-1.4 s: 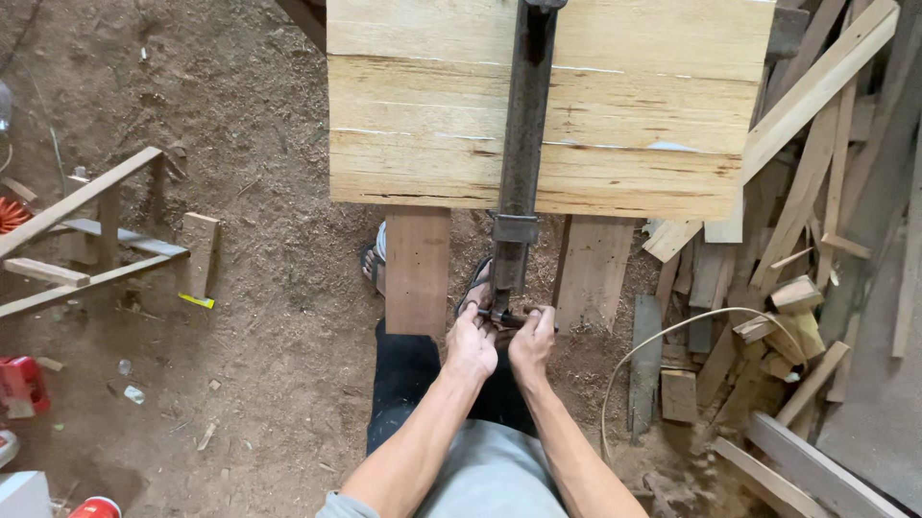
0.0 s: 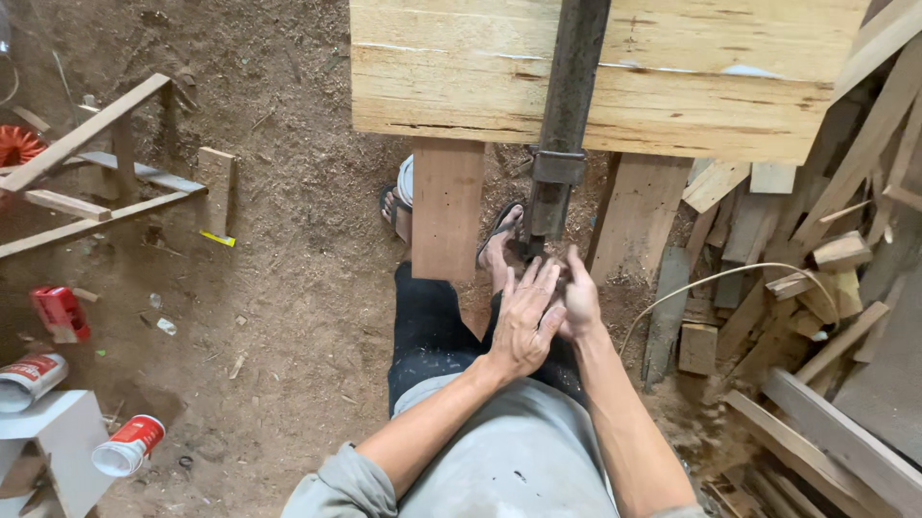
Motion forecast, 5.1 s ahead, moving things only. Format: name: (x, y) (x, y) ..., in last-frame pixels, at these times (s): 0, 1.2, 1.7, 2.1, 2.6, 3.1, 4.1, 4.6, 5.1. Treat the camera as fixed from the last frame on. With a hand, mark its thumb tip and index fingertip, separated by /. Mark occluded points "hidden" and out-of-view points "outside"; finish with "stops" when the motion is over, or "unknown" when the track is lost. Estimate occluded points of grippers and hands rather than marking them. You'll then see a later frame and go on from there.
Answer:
metal clamp screw handle: (539, 266) (530, 248) (534, 250) (529, 255) (525, 261) (540, 250) (540, 270) (538, 261) (542, 261)
left hand: (565, 310)/(559, 267) (523, 226)/(529, 202) (516, 216)/(525, 211) (507, 235)/(515, 235) (491, 245)/(504, 241) (548, 272)/(555, 255) (513, 224)/(532, 204) (540, 224)/(541, 230) (533, 236)/(537, 244)
right hand: (573, 239)/(543, 261) (542, 257)/(549, 261) (553, 256)/(554, 259) (552, 256)/(548, 249) (560, 244)/(558, 228) (559, 202)/(530, 233) (542, 256)/(531, 244) (546, 279)/(550, 292) (559, 272)/(567, 259)

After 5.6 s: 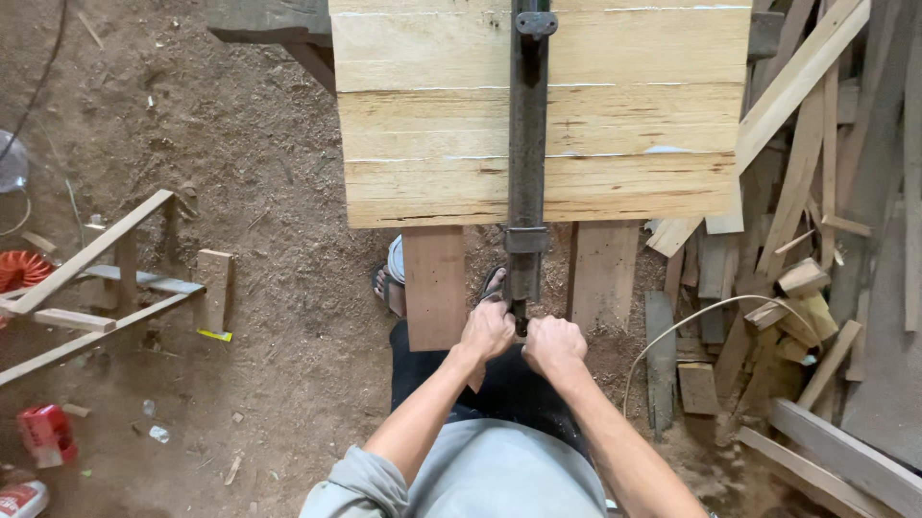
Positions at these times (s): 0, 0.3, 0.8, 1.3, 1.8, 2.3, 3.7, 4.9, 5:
left hand: (512, 313)/(512, 320) (516, 321)/(506, 318) (495, 323)/(494, 315) (507, 327)/(498, 322) (515, 335)/(510, 326) (522, 335)/(515, 326) (520, 312)/(529, 307) (523, 336)/(512, 333) (527, 333)/(513, 329)
right hand: (537, 337)/(538, 345) (544, 324)/(543, 313) (528, 335)/(525, 309) (527, 327)/(524, 301) (497, 326)/(507, 306) (508, 325)/(518, 305) (514, 333)/(521, 323) (563, 300)/(572, 307) (567, 303)/(571, 302)

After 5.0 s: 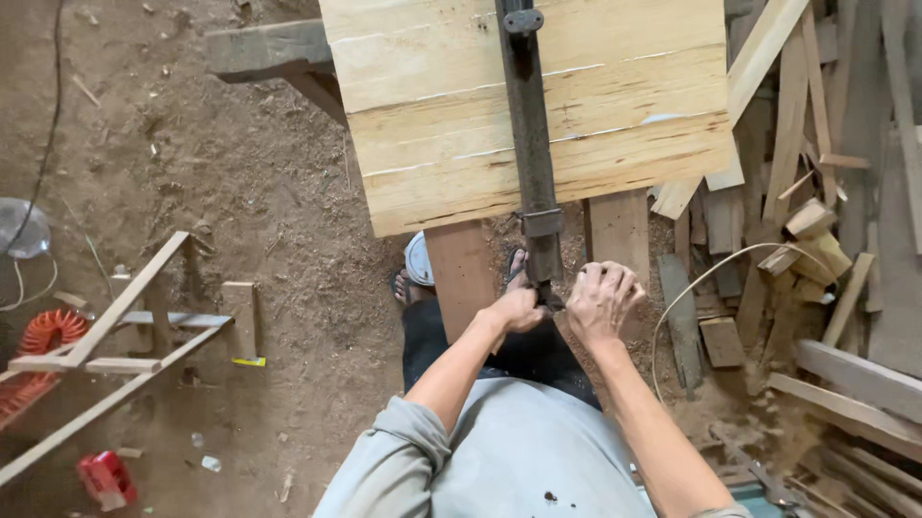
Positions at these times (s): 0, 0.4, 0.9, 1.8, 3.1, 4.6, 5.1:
left hand: (552, 309)/(538, 308) (535, 308)/(532, 293) (519, 330)/(521, 312) (152, 123)/(166, 107) outside outside outside
right hand: (586, 274)/(590, 273) (568, 276)/(573, 267) (572, 267)/(582, 259) (335, 21)/(336, 29) outside outside outside

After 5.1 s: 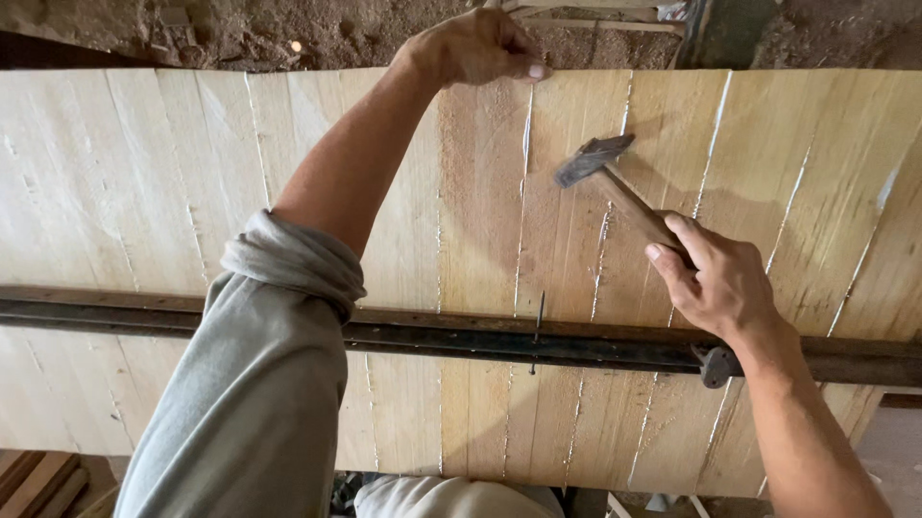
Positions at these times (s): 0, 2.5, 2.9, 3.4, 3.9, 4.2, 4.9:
hammer with wooden handle: (635, 210) (579, 418) (492, 445) (477, 438) (496, 422) (490, 427) (498, 425)
right hand: (657, 250)/(662, 223) (597, 453)/(591, 416) (523, 464)/(525, 439) (505, 438)/(515, 426) (526, 425)/(530, 410) (525, 440)/(531, 428) (534, 448)/(544, 430)

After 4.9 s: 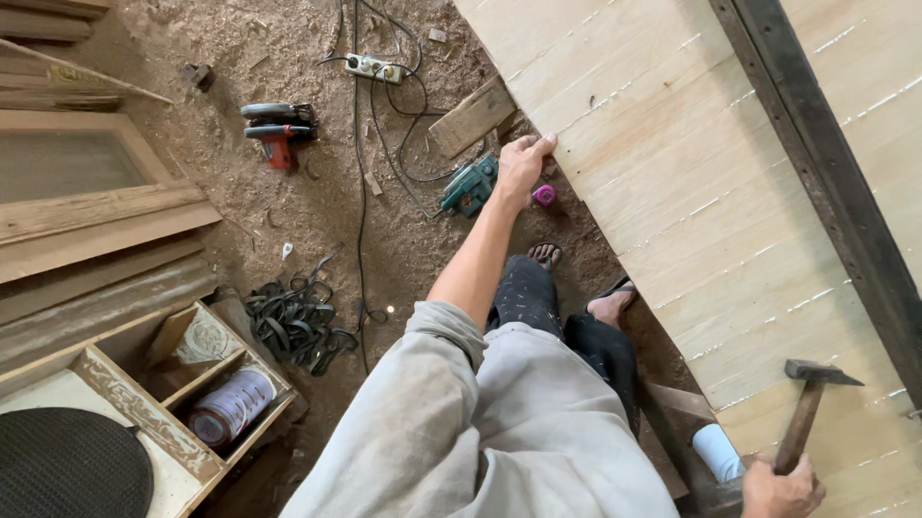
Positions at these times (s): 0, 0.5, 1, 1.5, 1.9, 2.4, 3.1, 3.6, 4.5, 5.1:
hammer with wooden handle: (800, 424) (797, 423) (793, 418) (736, 343) (590, 120) (628, 179) (548, 96) (652, 176) (696, 245) (696, 245)
left hand: (555, 135)/(552, 139) (552, 138)/(552, 142) (469, 81)/(468, 87) outside outside outside outside outside (738, 410)/(763, 405) outside
right hand: (773, 460)/(801, 456) (775, 466)/(802, 454) (772, 455)/(790, 461) (698, 360)/(709, 361) (573, 164)/(585, 164) (612, 217)/(621, 216) (548, 132)/(555, 135) (626, 196)/(638, 211) (666, 508)/(665, 496) outside

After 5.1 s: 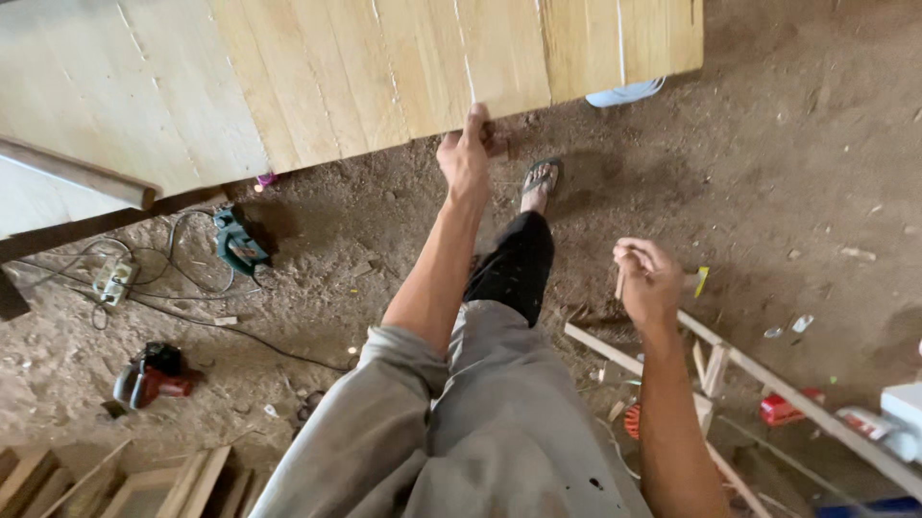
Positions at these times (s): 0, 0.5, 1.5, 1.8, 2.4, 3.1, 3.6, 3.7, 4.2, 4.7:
left hand: (480, 110)/(488, 126) (475, 99)/(482, 115) (623, 102)/(609, 104) outside outside outside outside outside outside outside
right hand: (621, 253)/(620, 245) (672, 134)/(667, 129) outside outside outside outside outside outside outside outside

